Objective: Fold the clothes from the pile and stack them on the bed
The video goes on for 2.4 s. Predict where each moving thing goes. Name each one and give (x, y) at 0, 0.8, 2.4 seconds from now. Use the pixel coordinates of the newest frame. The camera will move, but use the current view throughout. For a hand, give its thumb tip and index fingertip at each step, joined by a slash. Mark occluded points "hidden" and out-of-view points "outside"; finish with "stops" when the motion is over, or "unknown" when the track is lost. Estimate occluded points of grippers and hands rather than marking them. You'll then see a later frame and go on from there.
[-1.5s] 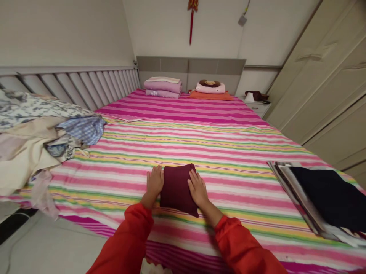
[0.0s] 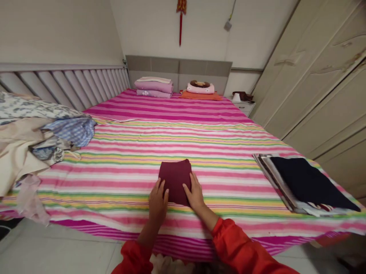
maroon garment: (175, 181) (187, 182) (313, 178)
left hand: (166, 190)/(165, 180) (169, 183)/(165, 174) (203, 182)/(200, 175)
right hand: (183, 182)/(187, 172) (195, 182)/(194, 174) (326, 173)/(323, 166)

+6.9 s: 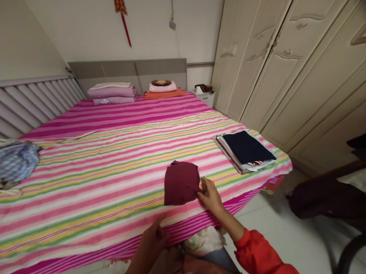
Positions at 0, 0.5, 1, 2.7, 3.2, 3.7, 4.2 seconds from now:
maroon garment: (182, 183) (175, 189) (171, 188) hidden (84, 169) stops
navy sweater with red sleeves: (248, 147) (248, 147) (248, 147) (248, 147) (250, 143) (199, 169) (177, 188)
left hand: (167, 234)/(166, 215) (158, 207)/(165, 200) (134, 212)/(133, 207) unknown
right hand: (199, 190)/(198, 182) (176, 220)/(162, 215) (185, 205)/(183, 192) (196, 209)/(193, 203) (247, 160)/(245, 156) (199, 188)/(190, 184) (191, 195)/(189, 189)

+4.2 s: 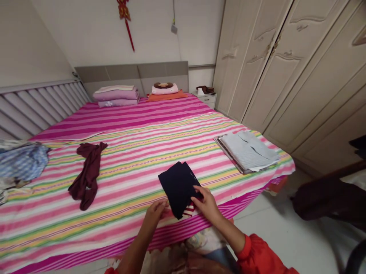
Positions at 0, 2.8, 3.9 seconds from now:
navy sweater with red sleeves: (180, 186) (94, 143) (94, 143)
light gray garment: (249, 150) (234, 158) hidden
left hand: (167, 201)/(167, 201) (148, 193)/(154, 197) unknown
right hand: (193, 194)/(192, 188) (208, 178)/(203, 168) (194, 227)/(189, 231)

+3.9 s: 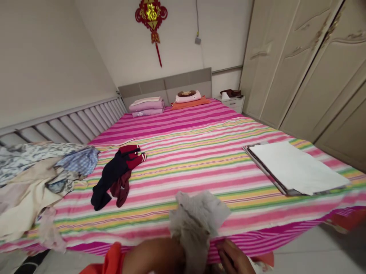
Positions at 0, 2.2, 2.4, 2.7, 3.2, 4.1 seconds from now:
plain white garment: (295, 167) (261, 194) (261, 194) (257, 192) (217, 195) (223, 198)
right hand: (219, 248)/(214, 251) (249, 212)/(248, 204) (245, 214)/(249, 206) (272, 208)/(271, 213) (223, 214)/(228, 216) (233, 217)/(235, 230)

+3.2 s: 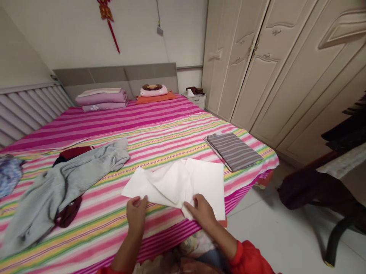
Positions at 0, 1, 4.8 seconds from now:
plain white garment: (180, 185) (182, 187) (44, 182)
gray striped garment: (234, 151) (234, 151) (172, 183)
left hand: (147, 194)/(140, 198) (198, 203)/(196, 196) (135, 239)/(133, 235)
right hand: (188, 201)/(192, 202) (194, 201)/(196, 212) (198, 198)/(200, 202)

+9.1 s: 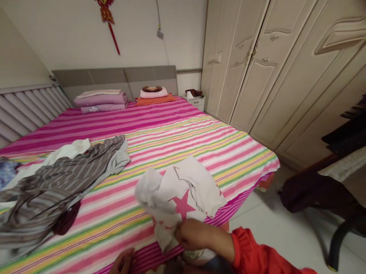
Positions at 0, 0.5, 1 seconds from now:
white shirt with pink stars: (180, 196) (176, 203) (175, 204)
right hand: (178, 241)/(180, 245) (201, 193)/(201, 198) (198, 185)/(202, 191)

